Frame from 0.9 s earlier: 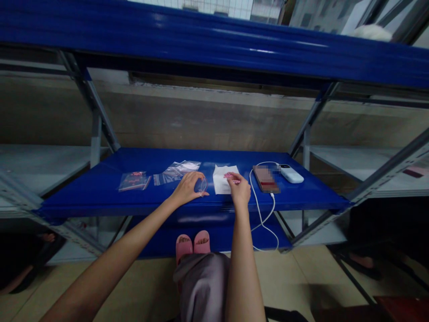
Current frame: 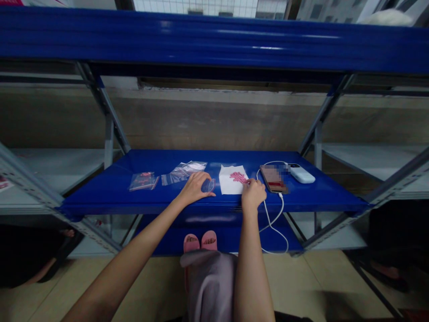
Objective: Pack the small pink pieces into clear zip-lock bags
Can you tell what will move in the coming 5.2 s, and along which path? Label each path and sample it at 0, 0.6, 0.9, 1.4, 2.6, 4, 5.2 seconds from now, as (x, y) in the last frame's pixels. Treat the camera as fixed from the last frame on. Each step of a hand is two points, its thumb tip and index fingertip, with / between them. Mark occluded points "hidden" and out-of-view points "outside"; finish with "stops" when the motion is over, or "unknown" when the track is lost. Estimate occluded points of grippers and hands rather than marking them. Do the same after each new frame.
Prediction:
right hand: (248, 184)/(248, 182) (247, 184)/(248, 183) (243, 179)/(243, 178) (213, 178)/(212, 178) (244, 181)/(243, 177) (245, 185)/(243, 181) (223, 175)/(223, 172)

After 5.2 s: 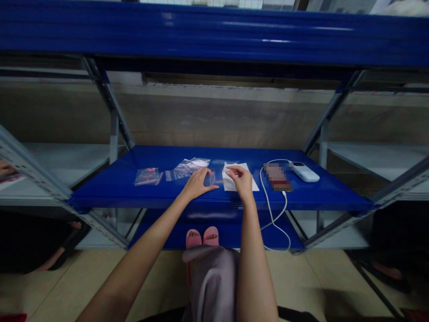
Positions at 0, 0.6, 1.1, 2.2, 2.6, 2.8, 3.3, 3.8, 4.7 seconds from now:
right hand: (226, 172)/(226, 169) (214, 175)/(210, 172) (234, 172)/(231, 169) (227, 176)/(226, 177) (215, 176)/(213, 176) (227, 172)/(225, 173) (245, 182)/(246, 179) (234, 175)/(233, 175) (240, 178)/(241, 175)

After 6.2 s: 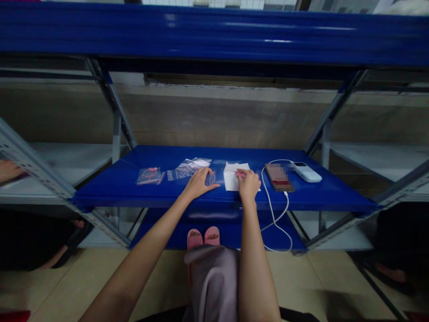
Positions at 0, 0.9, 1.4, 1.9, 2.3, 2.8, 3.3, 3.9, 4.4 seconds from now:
left hand: (219, 185)/(212, 176) (220, 185)/(212, 176) (219, 185)/(212, 176) (219, 185)/(212, 176) (219, 185)/(212, 176) (219, 185)/(212, 176) (218, 184)/(212, 175) (216, 180)/(214, 173) (206, 169)/(207, 173)
right hand: (238, 174)/(237, 170) (231, 172)/(230, 172) (215, 173)/(213, 173) (247, 181)/(246, 178) (246, 178)/(246, 177) (224, 171)/(223, 172) (218, 171)/(214, 172) (216, 175)/(214, 177) (210, 173)/(211, 173)

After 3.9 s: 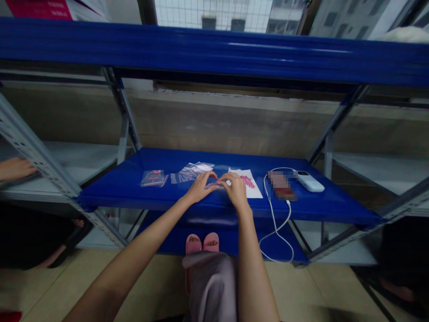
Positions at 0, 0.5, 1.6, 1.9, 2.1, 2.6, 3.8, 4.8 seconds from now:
clear zip-lock bag: (211, 182) (209, 187) (210, 192) (208, 192) (208, 191) (209, 196) (206, 195) (200, 197)
left hand: (219, 186)/(217, 178) (210, 174)/(210, 178) (212, 181)/(209, 185) (210, 181)/(207, 186) (208, 181)/(207, 186) (206, 184)/(207, 189) (207, 183)/(206, 188) (195, 182)/(200, 186)
right hand: (219, 180)/(217, 182) (214, 179)/(214, 178) (212, 182)/(214, 186) (210, 183)/(212, 186) (211, 184)/(210, 186) (213, 181)/(214, 184) (211, 182)/(211, 187) (207, 184)/(205, 183)

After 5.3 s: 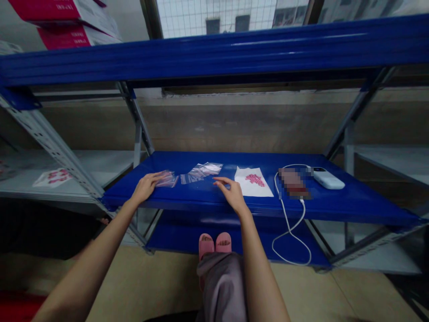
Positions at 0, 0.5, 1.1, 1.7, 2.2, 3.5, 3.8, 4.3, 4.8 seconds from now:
clear zip-lock bag: (192, 178) (192, 178) (188, 176) (204, 178) (210, 180) (224, 188) (224, 188) (227, 188) (231, 189)
left hand: (161, 177)/(166, 175) (164, 177)/(166, 175) (187, 182)/(187, 185) (213, 176)/(215, 173) (215, 174)/(213, 176) (221, 180)/(219, 185) (220, 178)/(221, 186) (217, 183)/(214, 190) (224, 191)/(216, 201)
right hand: (217, 182)/(213, 178) (217, 184)/(213, 182) (218, 184)/(213, 182) (213, 178)/(211, 172) (211, 178)/(213, 170) (220, 183)/(218, 189) (220, 182)/(218, 186) (218, 184)/(218, 178) (221, 186)/(217, 181)

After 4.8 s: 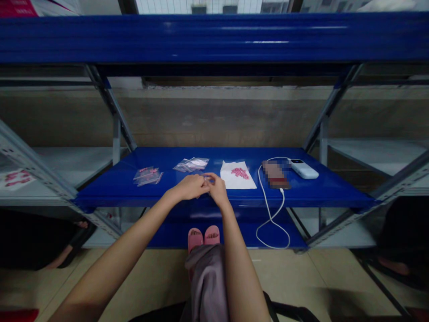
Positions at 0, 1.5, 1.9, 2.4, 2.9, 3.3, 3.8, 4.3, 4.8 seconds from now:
left hand: (208, 186)/(201, 195) (208, 186)/(210, 173) (207, 185)/(210, 177) (203, 180)/(203, 174) (202, 179)/(201, 174) (202, 177)/(200, 175) (203, 179)/(202, 172) (205, 182)/(207, 169) (206, 180)/(207, 170)

